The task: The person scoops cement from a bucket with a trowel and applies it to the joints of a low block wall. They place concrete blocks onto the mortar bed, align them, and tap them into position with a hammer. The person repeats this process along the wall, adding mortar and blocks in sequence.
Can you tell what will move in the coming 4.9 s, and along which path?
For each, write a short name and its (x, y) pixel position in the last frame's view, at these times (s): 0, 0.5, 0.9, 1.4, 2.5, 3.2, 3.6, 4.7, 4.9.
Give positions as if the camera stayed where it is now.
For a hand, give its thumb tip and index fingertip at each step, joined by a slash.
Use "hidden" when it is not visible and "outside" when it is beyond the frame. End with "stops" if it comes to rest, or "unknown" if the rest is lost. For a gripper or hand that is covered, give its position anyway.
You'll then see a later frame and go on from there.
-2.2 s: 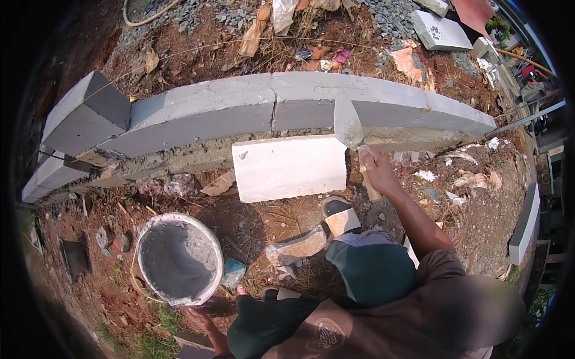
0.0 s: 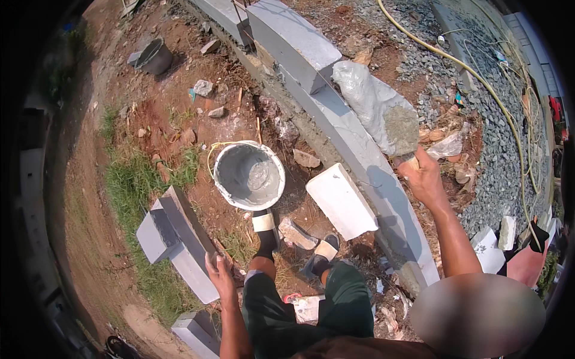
wooden-handled mortar trowel: (388, 124) (367, 65) (372, 55) (309, 160) (271, 176) (380, 102) (362, 60) (360, 82) (357, 81)
left hand: (217, 258)/(207, 253) (245, 255)/(235, 248) (277, 257)/(268, 248) (213, 194)/(217, 195) (212, 192)/(217, 197) (259, 271)/(243, 259) (267, 276)/(252, 264) (266, 273)/(255, 259) (267, 274)/(256, 261)
right hand: (397, 164)/(402, 156) (387, 78)/(394, 76) (401, 65)/(409, 63) (336, 170)/(342, 154) (285, 198)/(290, 192) (391, 126)/(396, 126) (381, 71)/(391, 72) (384, 91)/(393, 90) (383, 67)/(394, 64)

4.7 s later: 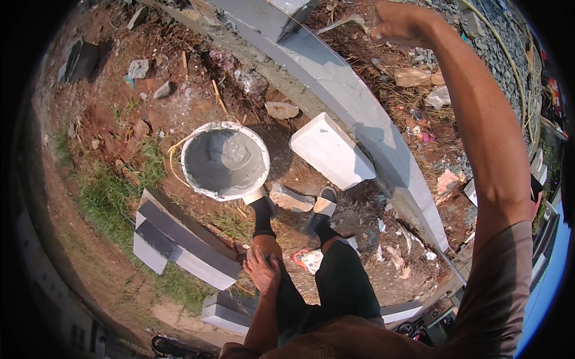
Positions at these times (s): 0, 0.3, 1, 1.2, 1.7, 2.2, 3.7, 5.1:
wooden-handled mortar trowel: (356, 22) (350, 20) (335, 17) (367, 25) outside hidden (264, 181) (351, 68)
left hand: (272, 256)/(257, 246) (273, 257)/(258, 247) (274, 254)/(260, 245) (275, 254)/(261, 244) (277, 252)/(265, 243) (272, 252)/(261, 244) (289, 233)/(284, 223) (276, 260)/(279, 247)
right hand: (394, 37)/(405, 35) (395, 5)/(411, 3) (381, 28)/(378, 29) (387, 50)/(403, 46) outside outside/(472, 10) (297, 196)/(300, 180) (370, 101)/(371, 84)

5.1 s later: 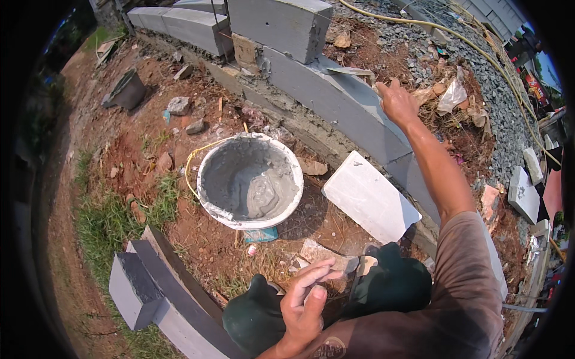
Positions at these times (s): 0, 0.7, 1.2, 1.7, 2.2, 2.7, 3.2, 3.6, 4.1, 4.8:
wooden-handled mortar trowel: (361, 74) (417, 160) (400, 182) (263, 168) (298, 164) (410, 117) (337, 147) (287, 185) (268, 166) (268, 166)
long gray concrete block: (180, 314) (180, 314) (180, 314) (180, 314) (180, 314) (180, 314) (180, 314) (180, 314) (180, 314) (193, 302)
short cut gray concrete block: (134, 289) (134, 289) (134, 289) (134, 289) (134, 289) (134, 289) (134, 289) (133, 295) (129, 294) (143, 296)
left hand: (320, 289)/(323, 267) (320, 289)/(325, 266) (338, 269)/(341, 250) (359, 300)/(364, 273) (338, 317)/(346, 289) (355, 297)/(358, 271) (371, 306)/(374, 277) (157, 293)/(139, 298) (136, 319)/(127, 332) (212, 338)/(223, 341)
right hand: (386, 100)/(381, 86) (422, 195)/(430, 179) (411, 212)/(418, 199) (290, 178)/(289, 171) (334, 170)/(332, 172) (425, 147)/(428, 133) (375, 175)/(360, 159) (290, 219)/(269, 207) (240, 292)/(238, 276) (195, 292)/(203, 274)

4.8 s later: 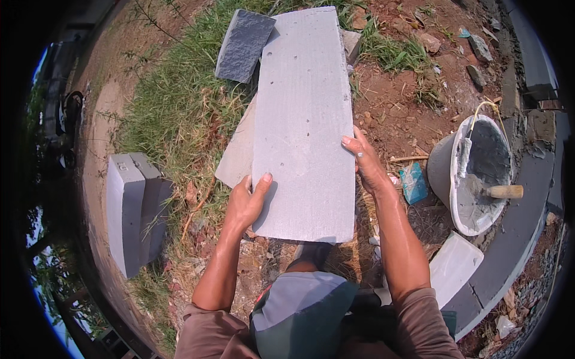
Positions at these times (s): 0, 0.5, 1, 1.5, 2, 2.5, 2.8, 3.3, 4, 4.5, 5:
long gray concrete block: (303, 126) (345, 126) (346, 110) (378, 212) hidden hidden hidden (528, 300) (528, 283) (528, 278) (528, 277)
left hand: (269, 175)/(260, 181) (304, 146)/(327, 151) (310, 131)/(317, 132) (312, 198)/(332, 196) outside unknown
right hand: (346, 138)/(349, 130) (358, 169)/(401, 123) (351, 122)/(389, 83) (407, 305)/(513, 208) unknown

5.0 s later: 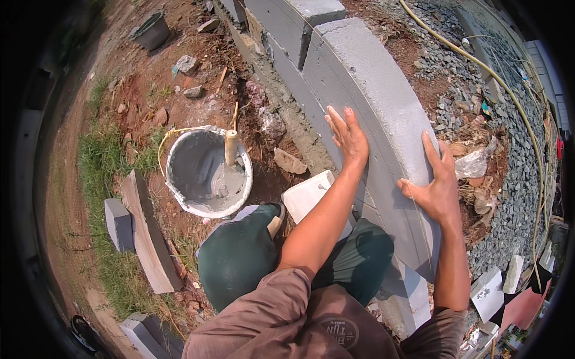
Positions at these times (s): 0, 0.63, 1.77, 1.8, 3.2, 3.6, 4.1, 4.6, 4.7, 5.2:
long gray concrete block: (382, 130) (379, 127) (391, 166) (390, 166) (380, 158) (385, 152) (394, 167) (379, 139) stops
left hand: (349, 110)/(329, 110) (347, 104)/(328, 106) (321, 22)/(311, 25) (321, 23)/(311, 26) (328, 32)/(307, 33) (378, 106)/(333, 88) (385, 111)/(341, 89) (238, 144)/(232, 121) (185, 160)/(184, 143) (184, 245)/(187, 243)
right hand: (407, 188)/(429, 134) (404, 183)/(426, 128) (391, 264)/(407, 250) (389, 263)/(404, 250) (385, 255)/(393, 248) (385, 250)/(386, 245) (391, 254)/(396, 254) (339, 260)/(341, 257) (322, 260)/(323, 257) (334, 257)/(335, 256)

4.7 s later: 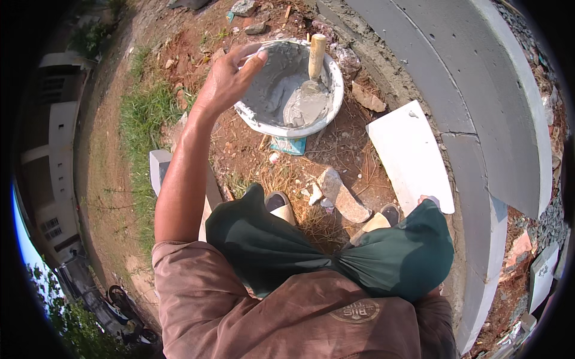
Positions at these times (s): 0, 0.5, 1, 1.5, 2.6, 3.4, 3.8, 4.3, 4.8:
dark metal hatchet hammer: hidden hidden hidden hidden (149, 150) (149, 150) (164, 158) (110, 104) (156, 64)
left hand: (261, 52)/(255, 46) (239, 194)/(243, 193) (223, 98)/(230, 91) (241, 213)/(244, 212) (193, 209)/(187, 211) (202, 191)/(197, 205) (205, 193)/(198, 207) (197, 196)/(191, 210) (195, 203)/(186, 207)
right hand: (407, 206)/(407, 204) (420, 203)/(419, 204) (415, 289)/(409, 290) (462, 213)/(460, 213) (283, 103)/(284, 101) (150, 141)/(151, 140) (159, 143)/(162, 142) (130, 102)/(128, 96) (191, 83)/(195, 72)

